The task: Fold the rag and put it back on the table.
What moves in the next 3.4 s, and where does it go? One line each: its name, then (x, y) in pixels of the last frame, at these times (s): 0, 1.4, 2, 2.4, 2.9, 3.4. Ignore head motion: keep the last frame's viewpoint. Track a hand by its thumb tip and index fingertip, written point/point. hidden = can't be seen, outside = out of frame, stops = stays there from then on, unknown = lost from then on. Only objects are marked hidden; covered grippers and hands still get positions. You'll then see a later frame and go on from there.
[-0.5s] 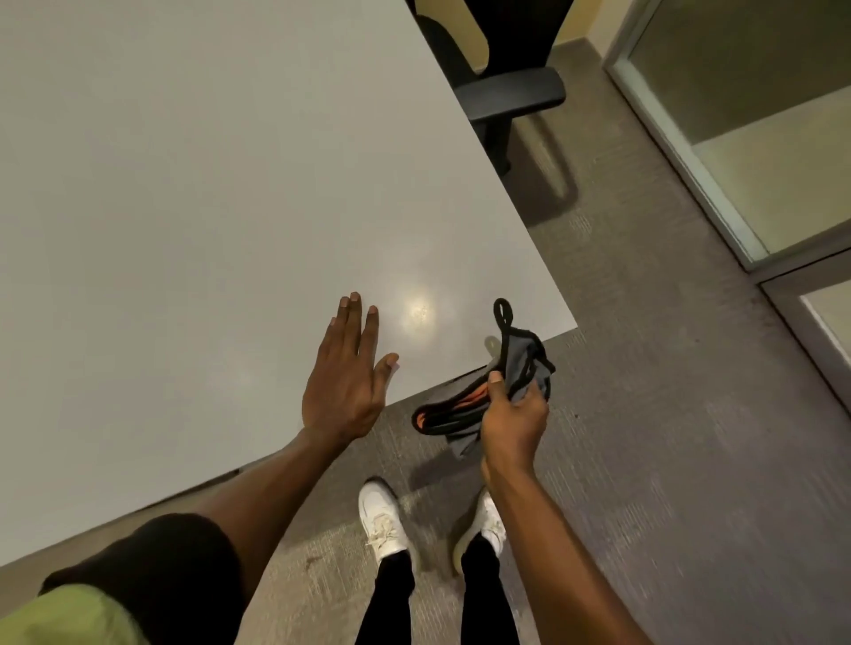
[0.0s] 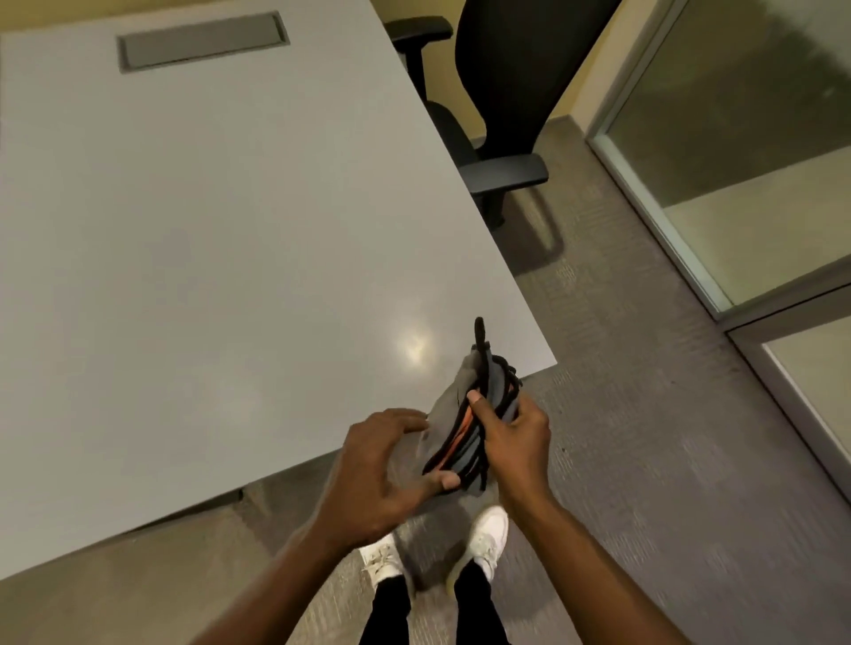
gray rag with black trim: (468, 419) (209, 322) (41, 212) (32, 206) (83, 281) (102, 286)
left hand: (455, 464)/(434, 422) (124, 339)/(59, 294) outside outside (40, 335)/(40, 311) (100, 330)/(64, 262)
right hand: (476, 391)/(488, 378) (283, 286)/(268, 280) (114, 210)/(88, 179) (118, 217)/(99, 203) (125, 294)/(127, 264) (135, 309)/(142, 251)

